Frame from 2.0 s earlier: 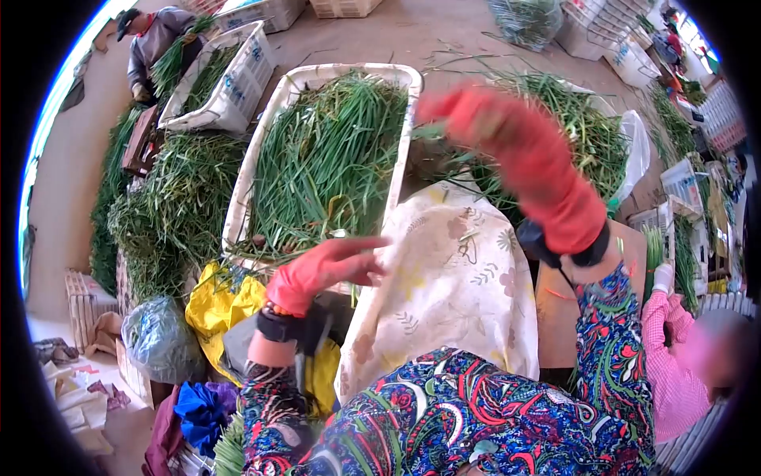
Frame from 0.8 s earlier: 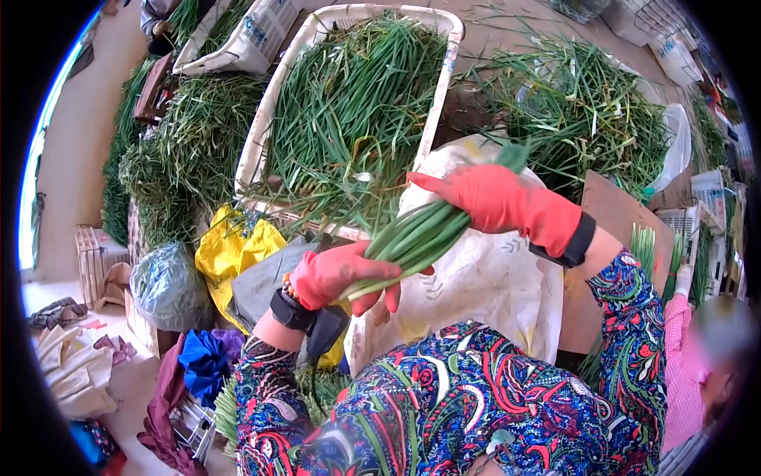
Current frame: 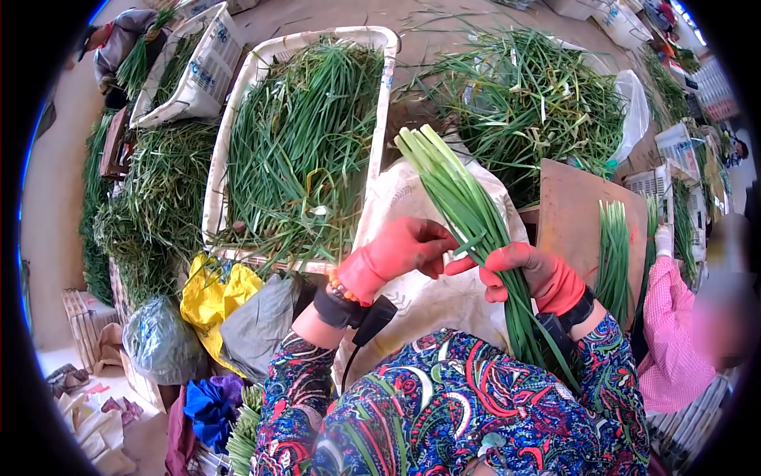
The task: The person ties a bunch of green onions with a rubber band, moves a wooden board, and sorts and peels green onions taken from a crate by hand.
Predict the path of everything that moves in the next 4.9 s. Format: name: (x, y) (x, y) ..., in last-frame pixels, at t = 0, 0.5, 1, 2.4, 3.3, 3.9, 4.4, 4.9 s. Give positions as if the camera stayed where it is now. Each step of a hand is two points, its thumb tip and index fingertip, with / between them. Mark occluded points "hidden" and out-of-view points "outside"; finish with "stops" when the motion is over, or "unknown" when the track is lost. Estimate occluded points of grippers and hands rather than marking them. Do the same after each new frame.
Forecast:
bunch of green onions: (482, 226) (502, 225) (571, 254) (609, 262) hidden hidden hidden hidden
bunch of green onions: hidden hidden hidden hidden (317, 67) (353, 105) (323, 100) outside
left hand: (445, 243)/(448, 233) (493, 251)/(483, 253) (453, 129)/(450, 85) (405, 185)/(406, 169) (319, 98)/(296, 75) (359, 142)/(349, 87) (339, 96)/(332, 78) (307, 205)/(301, 181)
right hand: (497, 256)/(466, 259) (500, 255)/(488, 254) (591, 284)/(602, 252) (591, 254)/(611, 230) (389, 105)/(382, 112) (386, 65)/(365, 68) (328, 88)/(335, 51) unknown

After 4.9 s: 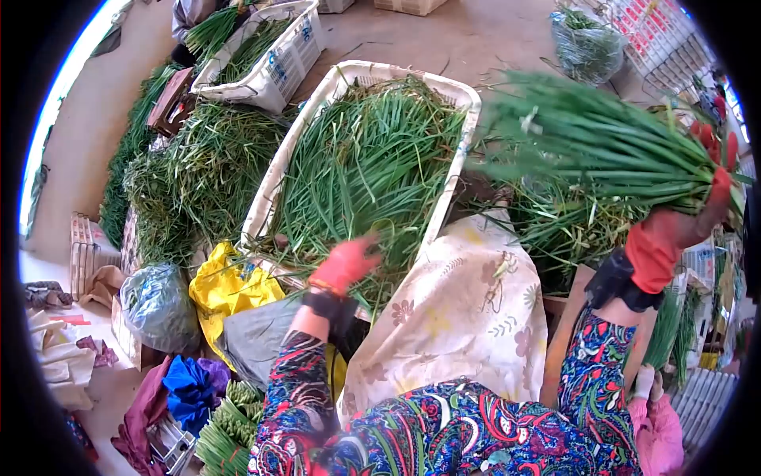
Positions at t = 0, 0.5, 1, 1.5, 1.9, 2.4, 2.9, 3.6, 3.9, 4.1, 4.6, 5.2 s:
bunch of green onions: (612, 143) (425, 356) (443, 345) (458, 285) (534, 262) (534, 259) (464, 285) (448, 269) (443, 272) (441, 277) (440, 250) (444, 297)
left hand: (375, 255)/(373, 229) (397, 317)/(409, 311) (428, 328)/(444, 333) (460, 223)/(476, 230) (541, 228)/(549, 195) (476, 332)/(483, 297) (398, 359)/(405, 340) (389, 353)/(393, 338) (391, 355)/(390, 346) (391, 354)/(389, 344) (378, 353)/(382, 348) (379, 357)/(384, 334)
right hand: (719, 177)/(715, 136) (521, 311)/(474, 260) (534, 259)/(507, 232) (532, 335)/(501, 330) (521, 304)/(496, 272) (588, 267)/(556, 236) (578, 220)/(570, 206) (523, 277)/(511, 260) (585, 236)/(570, 233) (614, 218)/(599, 215) (533, 270)/(483, 282) (533, 231)/(513, 230)

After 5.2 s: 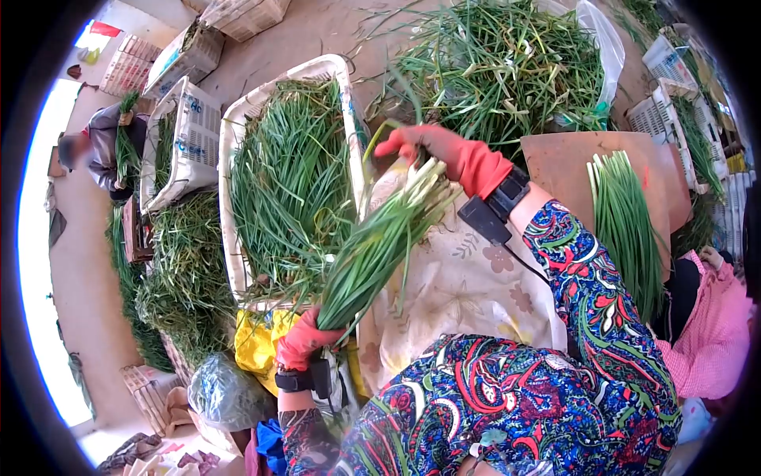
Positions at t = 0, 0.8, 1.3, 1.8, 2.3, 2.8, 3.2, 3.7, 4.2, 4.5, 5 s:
bunch of green onions: (378, 248) (379, 231) (373, 232) (373, 235) (380, 238) (379, 237) (374, 232) (374, 232) (380, 238) (379, 241) (353, 227)
left hand: (346, 333)/(343, 310) (367, 306)/(342, 277) (366, 310)/(355, 285) (370, 311)/(356, 287) (371, 312)/(358, 286) (371, 310)/(358, 284) (367, 316)/(359, 296) (364, 317)/(360, 302) (371, 316)/(363, 297) (373, 314)/(366, 297) (355, 323)/(351, 309)
right hand: (398, 136)/(382, 149) (399, 190)/(416, 205) (436, 145)/(431, 143) (447, 115)/(446, 87) (418, 147)/(416, 146) (424, 175)/(423, 156) (477, 64)/(470, 67) (401, 139)/(395, 148) (415, 179)/(425, 186) (396, 195)/(408, 206) (488, 23)/(457, 21)

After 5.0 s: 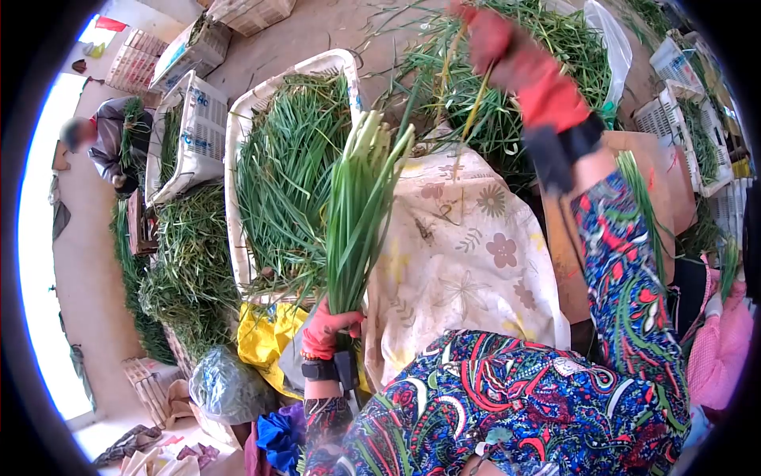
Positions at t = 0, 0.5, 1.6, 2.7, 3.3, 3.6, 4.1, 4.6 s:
bunch of green onions: (359, 220) (408, 230) (437, 311) (390, 285) (390, 284) (392, 285) (396, 284) (392, 293)
left hand: (359, 316)/(355, 302) (357, 307)/(353, 267) (403, 321)/(427, 302) (361, 300)/(365, 289) (360, 297)/(359, 287) (361, 296)/(362, 286) (366, 295)/(369, 284) (361, 291)/(372, 281)
right hand: (495, 20)/(465, 17) (435, 177)/(392, 190) (469, 46)/(449, 55) (417, 212)/(428, 210) (395, 244)/(404, 212) (392, 245)/(407, 255) (437, 64)/(435, 55) (388, 253)/(388, 211)

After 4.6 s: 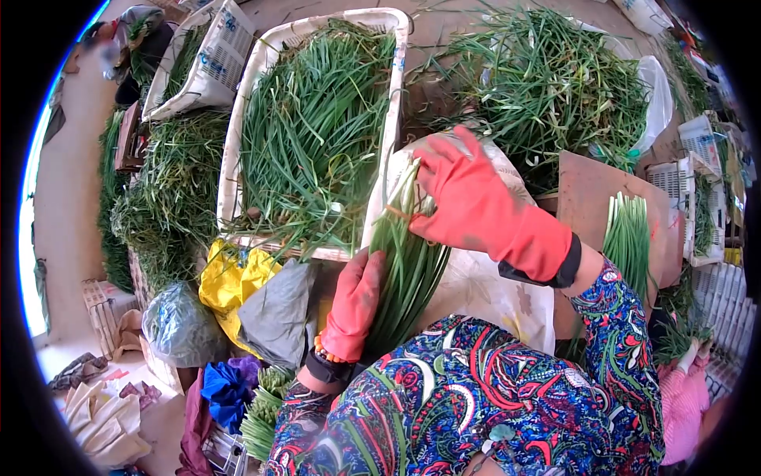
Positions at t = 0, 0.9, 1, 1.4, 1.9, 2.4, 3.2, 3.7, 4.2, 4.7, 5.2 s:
bunch of green onions: (410, 264) (422, 255) (421, 255) (424, 261) (426, 263) (425, 258) (430, 257) (421, 256) (424, 255) (421, 253) (441, 239)
left hand: (379, 255)/(389, 247) (382, 255)/(393, 248) (385, 254)/(392, 245) (393, 259)/(396, 248) (400, 258)/(407, 249) (384, 254)/(394, 246) (413, 283)/(408, 241) (403, 278)/(398, 243) (393, 283)/(396, 245) (384, 256)/(393, 235) (425, 247)/(422, 214)
right hand: (416, 221)/(425, 178) (520, 40)/(522, 27) (489, 92)/(483, 69) (442, 223)/(428, 214) (447, 229)/(444, 226) (564, 41)/(565, 33) (425, 163)/(426, 175) (432, 166)/(435, 159) (553, 28)/(545, 28) (488, 96)/(464, 87) (500, 151)/(442, 127)

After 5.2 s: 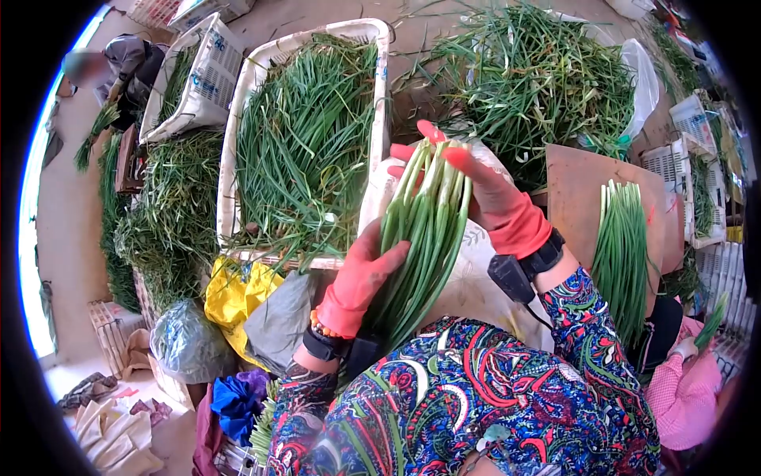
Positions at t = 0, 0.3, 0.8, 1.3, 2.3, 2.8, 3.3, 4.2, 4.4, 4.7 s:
bunch of green onions: (422, 238) (452, 191) (553, 51) (528, 66) (401, 166) (413, 165) (391, 202) (406, 170) (649, 132) (710, 268)
left hand: (408, 248)/(405, 216) (418, 214)/(416, 170) (409, 88)/(403, 13) (389, 191)/(390, 167) (412, 240)/(418, 247) (380, 252)/(374, 222) (305, 248)/(314, 197) (305, 205)/(276, 140) (409, 246)/(419, 196) (394, 147)/(395, 147)
right hand: (467, 147)/(416, 130) (509, 46)/(465, 40) outside (526, 25)/outside (396, 305)/(377, 312) (366, 291)/(328, 277) (467, 218)/(450, 184) (463, 172)/(446, 120) (666, 200)/(687, 159) (692, 301)/(707, 283)

